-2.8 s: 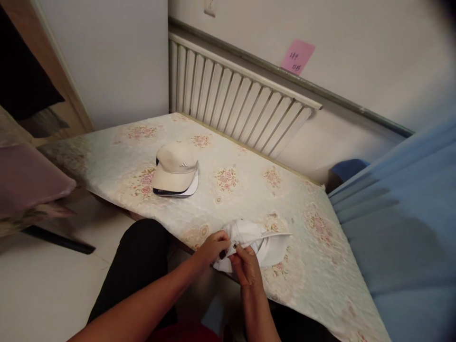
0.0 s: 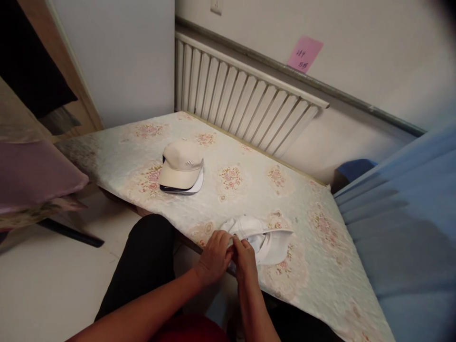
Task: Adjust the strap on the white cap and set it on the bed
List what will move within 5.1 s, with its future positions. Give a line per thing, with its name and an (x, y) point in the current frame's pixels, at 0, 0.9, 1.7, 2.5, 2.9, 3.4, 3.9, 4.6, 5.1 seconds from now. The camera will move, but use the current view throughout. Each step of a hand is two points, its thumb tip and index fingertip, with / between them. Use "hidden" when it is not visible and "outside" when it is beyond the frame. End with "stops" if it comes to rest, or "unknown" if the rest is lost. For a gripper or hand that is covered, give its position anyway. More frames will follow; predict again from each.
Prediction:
white baseball cap with dark logo: (256, 239) (261, 241) (261, 239) (263, 237) (262, 238) (261, 238) (261, 226) (254, 217) (262, 215)
left hand: (230, 248)/(233, 240) (231, 237)/(236, 224) (226, 240)/(234, 227) (227, 240)/(238, 226) (228, 240)/(237, 227) (229, 238)/(238, 226) (241, 233)/(248, 216) (245, 213)/(248, 211) (244, 213)/(246, 208)

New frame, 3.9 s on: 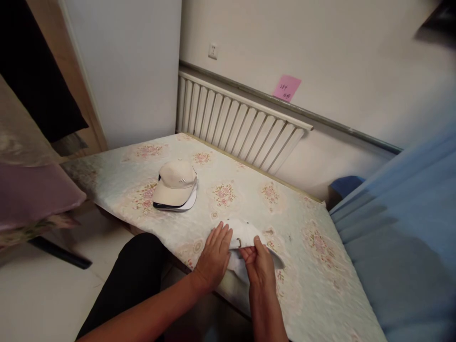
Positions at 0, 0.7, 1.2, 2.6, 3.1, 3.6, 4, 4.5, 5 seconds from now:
white baseball cap with dark logo: (246, 244) (238, 234) (245, 232) (246, 237) (246, 236) (245, 235) (243, 228) (252, 236) (260, 242)
left hand: (226, 251)/(233, 233) (229, 230)/(233, 228) (228, 230)/(230, 225) (237, 235)/(234, 229) (227, 232)/(234, 224) (215, 222)/(222, 217) (215, 220)/(221, 215) (235, 229)/(240, 224) (234, 227)/(244, 226)
right hand: (254, 235)/(251, 235) (251, 240)/(247, 232) (260, 241)/(259, 233) (246, 242)/(249, 230) (251, 239)/(248, 231) (260, 239)/(263, 229) (264, 238)/(265, 229) (246, 240)/(251, 231) (253, 243)/(257, 238)

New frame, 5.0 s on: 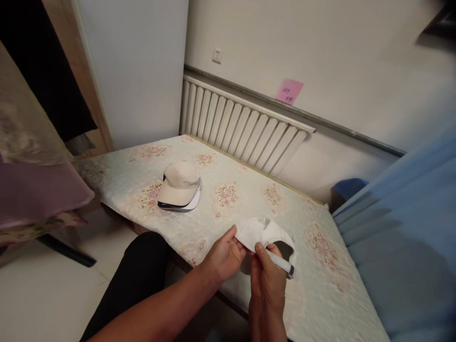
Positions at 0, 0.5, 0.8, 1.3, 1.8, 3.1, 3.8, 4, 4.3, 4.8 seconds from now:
white baseball cap with dark logo: (265, 241) (244, 232) (235, 231) (236, 231) (238, 237) (239, 243) (240, 248) (236, 244) (232, 239) (227, 244)
left hand: (239, 226)/(248, 225) (224, 221)/(229, 216) (227, 227)/(229, 221) (219, 223)/(221, 215) (224, 231)/(228, 222) (215, 231)/(227, 229) (214, 228)/(232, 231) (220, 235)/(230, 231) (218, 236)/(226, 229) (216, 232)/(230, 236)
right hand: (258, 241)/(262, 237) (263, 244)/(269, 231) (252, 243)/(254, 233) (261, 245)/(264, 235) (249, 246)/(258, 234) (256, 251)/(255, 241) (256, 250)/(249, 246) (254, 253)/(247, 247) (247, 256)/(244, 250) (245, 259)/(239, 252)

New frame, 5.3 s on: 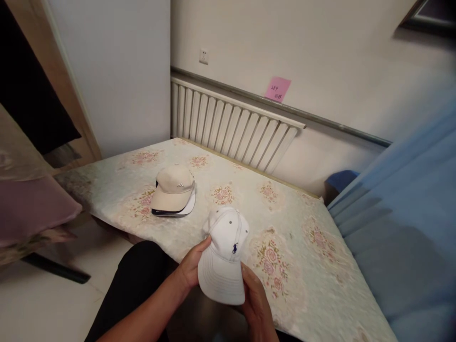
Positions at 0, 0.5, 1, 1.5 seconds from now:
white baseball cap with dark logo: (224, 254) (231, 269) (238, 279) (236, 278)
left hand: (213, 237)/(232, 246) (221, 253)/(235, 257) (223, 257)/(235, 251) (223, 249)/(239, 259)

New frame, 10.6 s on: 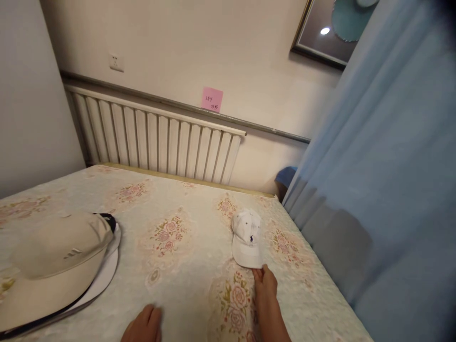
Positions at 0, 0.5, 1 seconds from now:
right hand: (263, 260)/(262, 263) (258, 263)/(257, 261) (250, 261)/(252, 258)

